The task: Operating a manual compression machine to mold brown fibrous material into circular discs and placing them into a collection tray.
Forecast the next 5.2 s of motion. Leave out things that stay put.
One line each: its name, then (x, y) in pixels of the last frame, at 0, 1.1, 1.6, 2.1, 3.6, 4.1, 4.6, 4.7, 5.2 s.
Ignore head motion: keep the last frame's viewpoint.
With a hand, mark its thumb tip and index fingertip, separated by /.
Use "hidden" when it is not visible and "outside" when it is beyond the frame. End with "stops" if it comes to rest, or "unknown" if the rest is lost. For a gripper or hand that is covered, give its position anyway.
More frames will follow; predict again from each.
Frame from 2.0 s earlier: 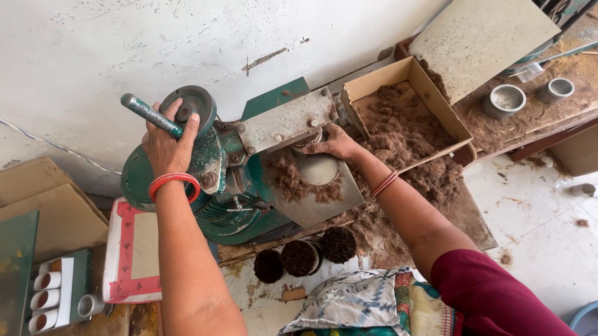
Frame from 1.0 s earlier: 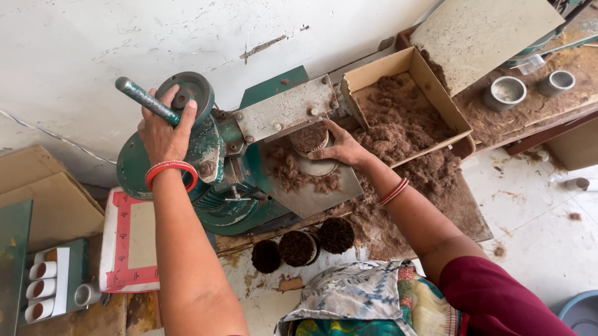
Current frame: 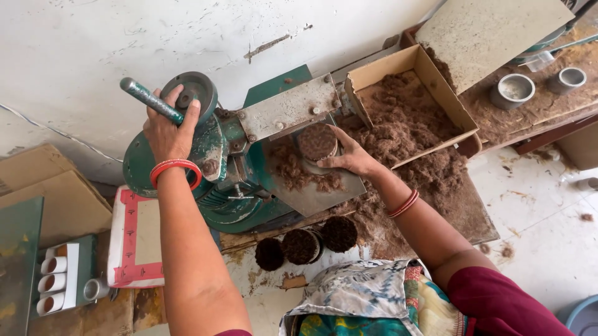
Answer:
round cup packed with brown fiber: (318, 145) (423, 188) (274, 265) (249, 265) stops
round cup packed with dark brown fiber: (269, 254) (269, 254) (269, 254) (264, 243) (331, 121) (329, 115) (325, 110) (325, 109) (334, 121)
right hand: (320, 169)/(324, 123) (420, 211)/(430, 183) (285, 283)/(283, 248) (291, 247)/(267, 232) (329, 159)/(339, 112) (324, 150)/(337, 105) (319, 139)/(331, 101) (318, 137)/(323, 104) (328, 149)/(326, 112)

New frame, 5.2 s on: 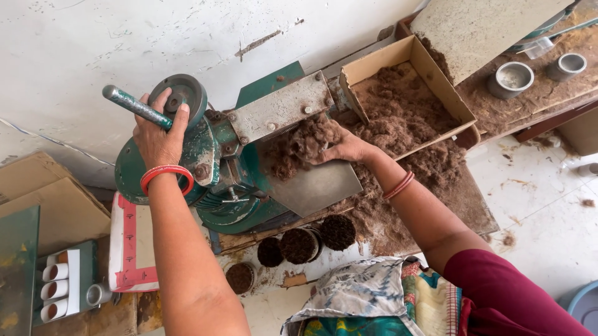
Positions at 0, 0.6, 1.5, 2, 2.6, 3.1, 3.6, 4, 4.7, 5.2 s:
round cup packed with dark brown fiber: (313, 142) (309, 140) (309, 137) (312, 142) (306, 132) (316, 150) (312, 142) (308, 136) (313, 149) (308, 144)
right hand: (316, 159)/(314, 121) (310, 157)/(316, 116) (309, 152)/(309, 114) (314, 163)/(332, 120) (306, 143)/(307, 112) (320, 161)/(321, 123) (316, 159)/(318, 122) (310, 152)/(313, 117) (326, 169)/(321, 131) (311, 161)/(313, 123)

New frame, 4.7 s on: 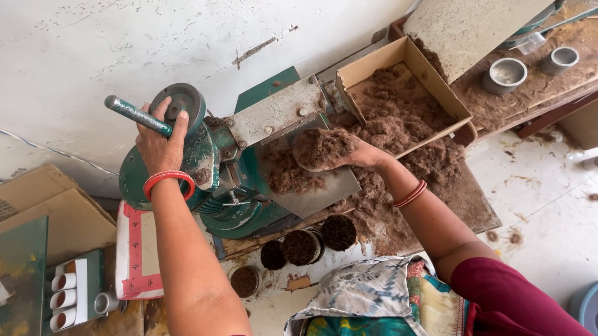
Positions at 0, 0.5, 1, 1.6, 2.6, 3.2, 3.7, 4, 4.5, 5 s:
round cup packed with dark brown fiber: (312, 150) (307, 145) (303, 133) (306, 152) (302, 133) (307, 147) (302, 140) (304, 133) (308, 153) (303, 142)
right hand: (325, 169)/(319, 132) (310, 162)/(310, 125) (299, 144)/(294, 122) (322, 174)/(315, 134) (299, 141)/(298, 121) (315, 170)/(317, 128) (303, 156)/(303, 126) (298, 144)/(297, 120) (320, 174)/(312, 136) (307, 161)/(308, 124)

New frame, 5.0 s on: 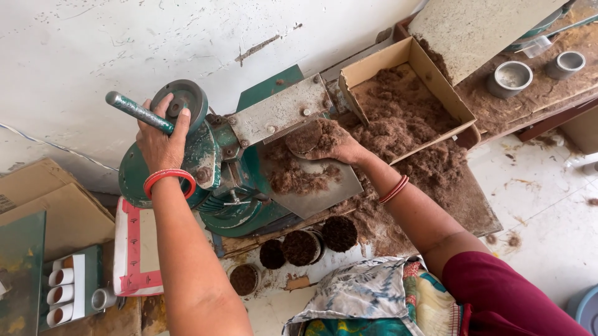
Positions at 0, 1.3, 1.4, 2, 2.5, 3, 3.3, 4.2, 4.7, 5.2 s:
round cup packed with dark brown fiber: (305, 139) (306, 143) (306, 141) (303, 135) (307, 146) (319, 155) (310, 147) (303, 132) (310, 150) (304, 139)
right hand: (309, 158)/(310, 121) (310, 165)/(306, 126) (309, 160)/(309, 122) (302, 147)/(299, 126) (317, 165)/(315, 122) (345, 168)/(340, 123) (313, 170)/(316, 128) (301, 137)/(304, 113) (321, 171)/(317, 129) (308, 157)/(318, 117)

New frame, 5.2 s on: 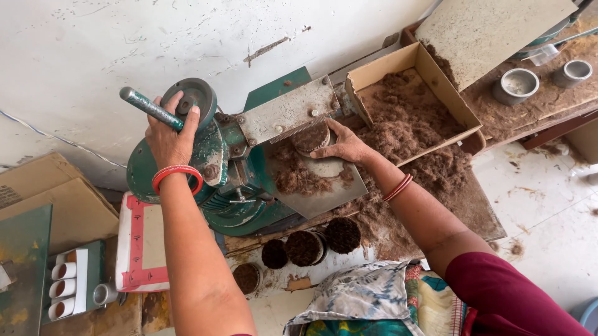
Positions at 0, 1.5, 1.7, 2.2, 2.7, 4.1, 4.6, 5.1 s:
right hand: (314, 156)/(324, 117) (314, 155)/(325, 116) (310, 150)/(316, 115) (311, 142)/(318, 111) (319, 167)/(323, 125) (322, 173)/(319, 129) (310, 153)/(315, 120) (309, 142)/(314, 113)

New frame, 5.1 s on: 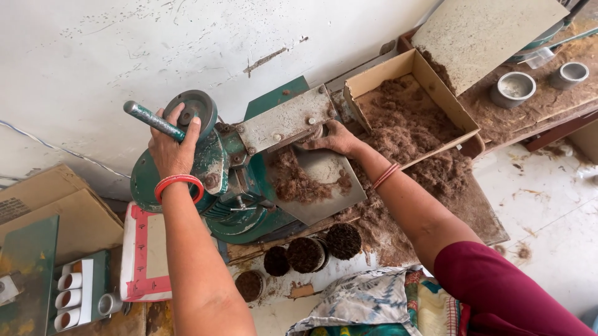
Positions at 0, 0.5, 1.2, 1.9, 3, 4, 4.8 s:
round cup packed with dark brown fiber: (307, 139) (314, 154) (308, 139) (315, 154) (310, 144) (308, 140) (318, 153)
right hand: (309, 148)/(313, 120) (321, 175)/(324, 135) (308, 146)/(309, 123) (322, 176)/(322, 134) (315, 163)/(320, 126) (309, 148)/(313, 122) (322, 176)/(322, 132)

